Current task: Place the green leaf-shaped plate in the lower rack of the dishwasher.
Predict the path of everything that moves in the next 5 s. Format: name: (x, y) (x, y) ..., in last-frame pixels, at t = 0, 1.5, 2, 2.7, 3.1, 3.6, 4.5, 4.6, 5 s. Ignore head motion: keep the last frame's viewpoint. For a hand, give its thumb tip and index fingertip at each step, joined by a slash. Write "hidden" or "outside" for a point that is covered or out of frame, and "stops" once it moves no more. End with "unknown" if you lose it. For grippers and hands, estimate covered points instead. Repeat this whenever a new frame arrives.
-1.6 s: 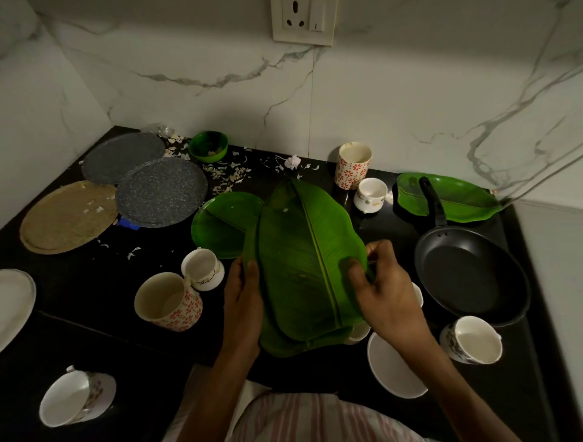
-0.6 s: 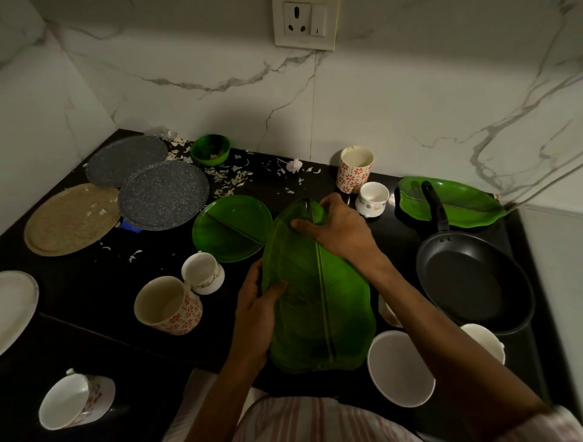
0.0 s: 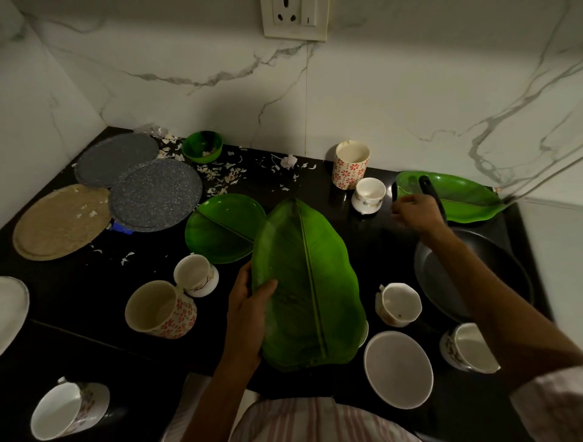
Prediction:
green leaf-shaped plate: (451, 197) hidden (495, 185) (401, 208) (346, 270) (395, 331) (543, 403) (576, 422) outside
green leaf-shaped plate: (308, 284) (304, 272) (312, 279) (303, 294) (302, 352) (318, 378) hidden hidden hidden
left hand: (273, 280)/(268, 256) (269, 268)/(262, 245) (276, 274)/(269, 250) (267, 288)/(260, 262) (265, 294)/(258, 266) (276, 285)/(276, 265) (354, 293)/(354, 274) (372, 298)/(371, 279) (394, 308)/(387, 280)

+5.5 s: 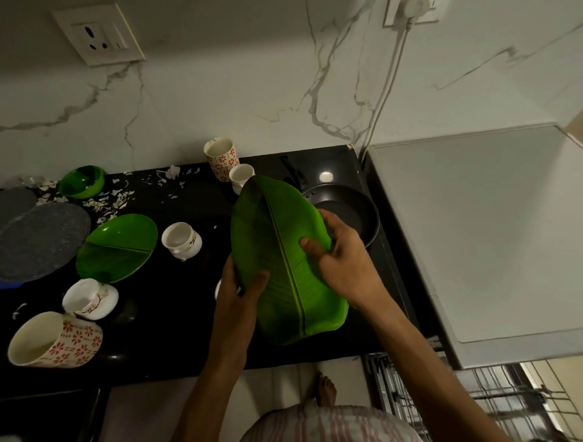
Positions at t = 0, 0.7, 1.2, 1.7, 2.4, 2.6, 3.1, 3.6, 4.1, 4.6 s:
green leaf-shaped plate: (285, 260) (291, 339) (382, 408) outside outside outside outside outside outside outside
left hand: (269, 272)/(248, 246) (283, 353)/(271, 304) (387, 428)/(363, 364) outside outside outside outside outside outside outside
right hand: (302, 242)/(304, 214) (319, 342)/(323, 293) (436, 432)/(436, 358) outside outside outside outside outside outside outside

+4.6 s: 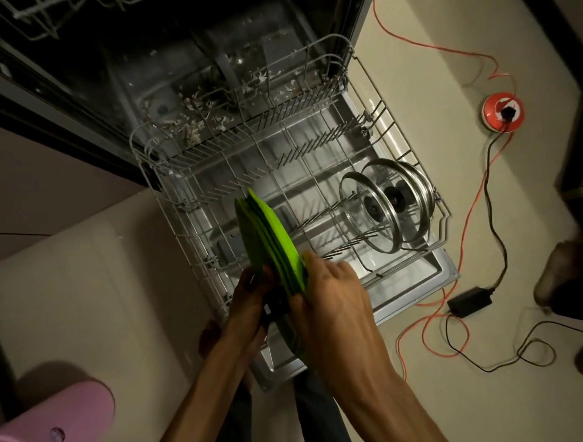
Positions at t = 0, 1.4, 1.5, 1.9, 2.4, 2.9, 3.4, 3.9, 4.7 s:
green leaf-shaped plate: (262, 255) (268, 287) (268, 288) (270, 292) (274, 296) (272, 296) (271, 296) (274, 296) (269, 273)
green leaf-shaped plate: hidden (273, 287) (273, 288) (275, 292) (279, 296) (277, 296) (276, 296) (279, 296) (276, 269)
green leaf-shaped plate: hidden (281, 284) (280, 285) (283, 289) (286, 293) (284, 293) (283, 293) (286, 293) (283, 266)
green leaf-shaped plate: (287, 251) (404, 226) (400, 225) (380, 212) (364, 214) (350, 222) (344, 230) (342, 231) (327, 236)
left hand: (276, 272)/(279, 266) (264, 274)/(284, 279) (263, 275)/(284, 278) unknown
right hand: (291, 296)/(292, 262) (424, 241)/(427, 213) (423, 237)/(426, 208) (396, 218)/(398, 195) (372, 216)/(379, 195) (361, 223)/(362, 206) (356, 233)/(356, 216) (348, 238)/(363, 208) (279, 279)/(286, 276)

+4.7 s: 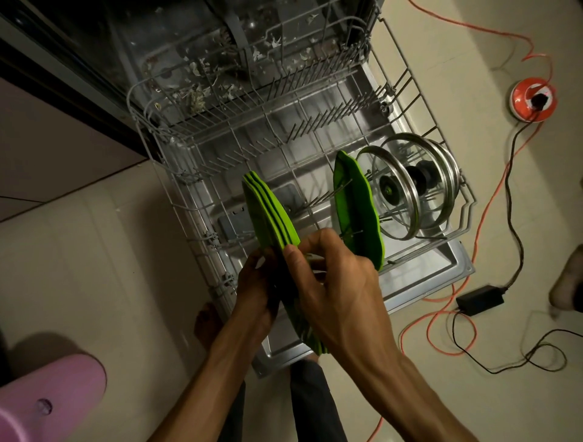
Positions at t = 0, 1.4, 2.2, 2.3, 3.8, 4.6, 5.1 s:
green leaf-shaped plate: (271, 251) (272, 269) (275, 273) (276, 273) (278, 272) (275, 262) (280, 258)
green leaf-shaped plate: (280, 248) (287, 265) (288, 268) (289, 268) (290, 266) (293, 242) (295, 243)
green leaf-shaped plate: (288, 242) (384, 211) (366, 199) (363, 201) (339, 213) (329, 212) (329, 212)
left hand: (278, 243)/(283, 249) (273, 255)/(268, 259) (277, 265)/(275, 261) (278, 267)/(276, 262) (268, 262)/(273, 255) (262, 255)/(272, 251) (267, 246)/(278, 241)
right hand: (285, 250)/(292, 250) (401, 203)/(418, 198) (376, 200)/(383, 171) (370, 197)/(378, 169) (346, 200)/(360, 183) (279, 242)/(285, 230) (303, 236)/(302, 223)

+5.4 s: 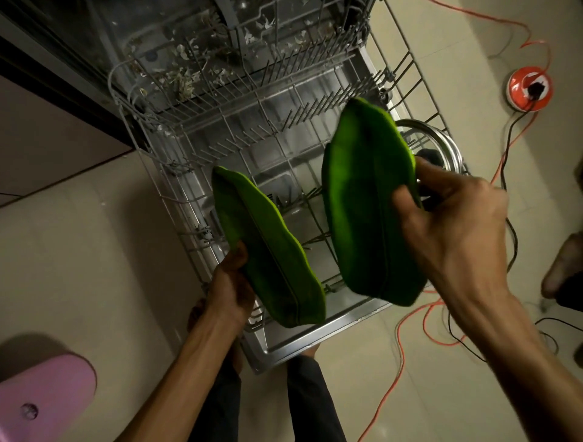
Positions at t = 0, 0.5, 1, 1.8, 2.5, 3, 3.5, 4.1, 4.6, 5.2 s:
green leaf-shaped plate: (267, 248) (274, 256) (271, 258) (276, 260) (283, 257) (371, 193) (348, 198) (325, 209) (316, 215) (301, 236)
green leaf-shaped plate: (373, 202) (368, 194) (344, 201) (331, 209) (323, 208) stops
left hand: (257, 244)/(263, 237) (259, 254)/(270, 251) (254, 251)/(267, 252) (259, 255)/(271, 249) (278, 250)/(283, 245) (263, 239)/(263, 232) (262, 242)/(263, 237) (259, 244)/(262, 238) (254, 241)/(259, 237) (251, 205)/(229, 178)
right hand: (401, 186)/(405, 154) (380, 186)/(387, 144) (354, 191)/(363, 159) (343, 207)/(348, 185) (294, 262)/(291, 256) (393, 211)/(386, 199) (362, 216)/(366, 193) (342, 224)/(346, 208) (337, 227)/(340, 197) (279, 193)/(294, 169)

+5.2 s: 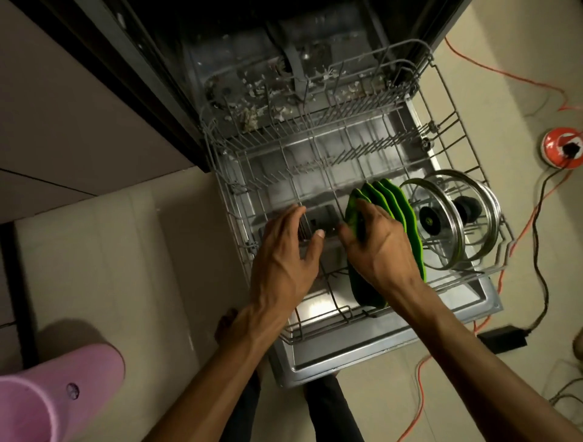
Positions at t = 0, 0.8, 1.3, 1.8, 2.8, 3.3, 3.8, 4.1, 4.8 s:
left hand: (319, 231)/(301, 206) outside unknown
right hand: (342, 223)/(353, 204) outside unknown

